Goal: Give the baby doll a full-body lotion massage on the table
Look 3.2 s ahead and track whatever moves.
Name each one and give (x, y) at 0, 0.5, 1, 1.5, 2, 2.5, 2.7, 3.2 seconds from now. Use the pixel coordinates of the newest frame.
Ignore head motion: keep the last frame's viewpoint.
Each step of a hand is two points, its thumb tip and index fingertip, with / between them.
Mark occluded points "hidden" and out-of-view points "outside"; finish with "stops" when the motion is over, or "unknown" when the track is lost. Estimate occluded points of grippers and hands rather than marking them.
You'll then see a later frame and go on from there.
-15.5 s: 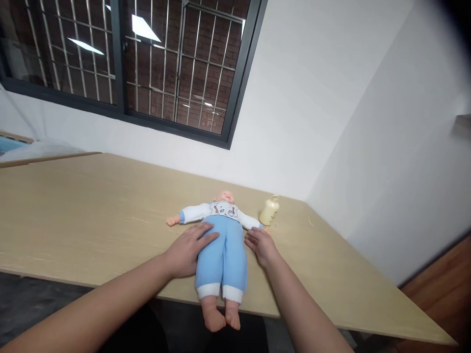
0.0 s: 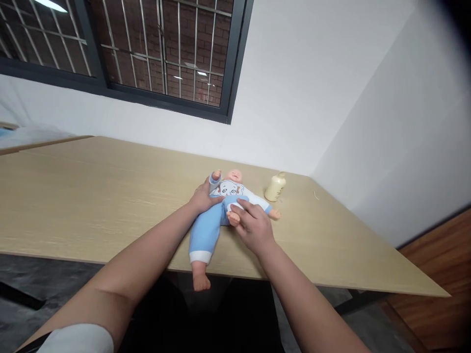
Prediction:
right hand: (235, 217)/(231, 207) (232, 230)/(229, 218) (226, 275)/(223, 268) (237, 208)/(233, 205) (232, 258)/(227, 244) (234, 252)/(231, 239) (236, 210)/(233, 204) (228, 255)/(225, 245)

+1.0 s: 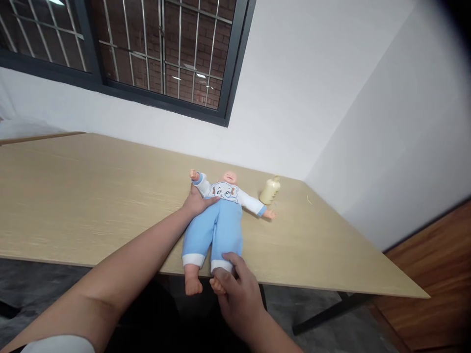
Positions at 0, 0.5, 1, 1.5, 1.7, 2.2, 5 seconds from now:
baby doll in blue overalls: (222, 212) (220, 209) (220, 212) (221, 211) (220, 210) (219, 210) (215, 204)
right hand: (220, 278)/(216, 271) (232, 211)/(229, 207) (226, 261)/(221, 247) (228, 255)/(226, 242) (231, 213)/(228, 206) (222, 258)/(219, 247) (225, 197)/(232, 185)

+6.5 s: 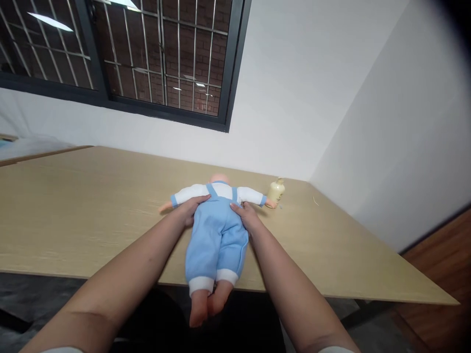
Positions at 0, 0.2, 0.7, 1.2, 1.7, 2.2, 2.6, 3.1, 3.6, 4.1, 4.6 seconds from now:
baby doll in blue overalls: (218, 219) (219, 220) (220, 221) (221, 227) (219, 229) (220, 226) (220, 224) (221, 226) (220, 227) stops
left hand: (213, 196)/(215, 202) (213, 198)/(214, 202) (218, 205)/(217, 203) (221, 208)/(215, 215) (222, 204)/(221, 207) (225, 197)/(220, 203) (224, 198)/(220, 204) (224, 198)/(224, 199) (225, 200)/(222, 206) (223, 201)/(223, 202) (224, 201)/(225, 196)
right hand: (232, 203)/(235, 199) (232, 206)/(231, 202) (233, 209)/(234, 203) (229, 210)/(228, 214) (228, 205)/(228, 205) (228, 199)/(228, 205) (229, 200)/(228, 205) (229, 200)/(227, 198) (230, 200)/(229, 204) (229, 201)/(228, 203) (228, 201)/(228, 197)

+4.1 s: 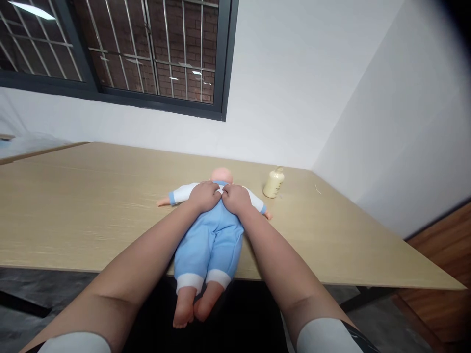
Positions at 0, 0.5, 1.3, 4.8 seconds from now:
baby doll in blue overalls: (216, 219) (215, 220) (215, 220) (250, 221)
left hand: (218, 192)/(218, 193) (219, 192)/(220, 187) (220, 192)/(219, 188) (232, 234)/(242, 219)
right hand: (224, 192)/(224, 194) (223, 192)/(223, 188) (223, 192)/(223, 188) (227, 204)/(211, 209)

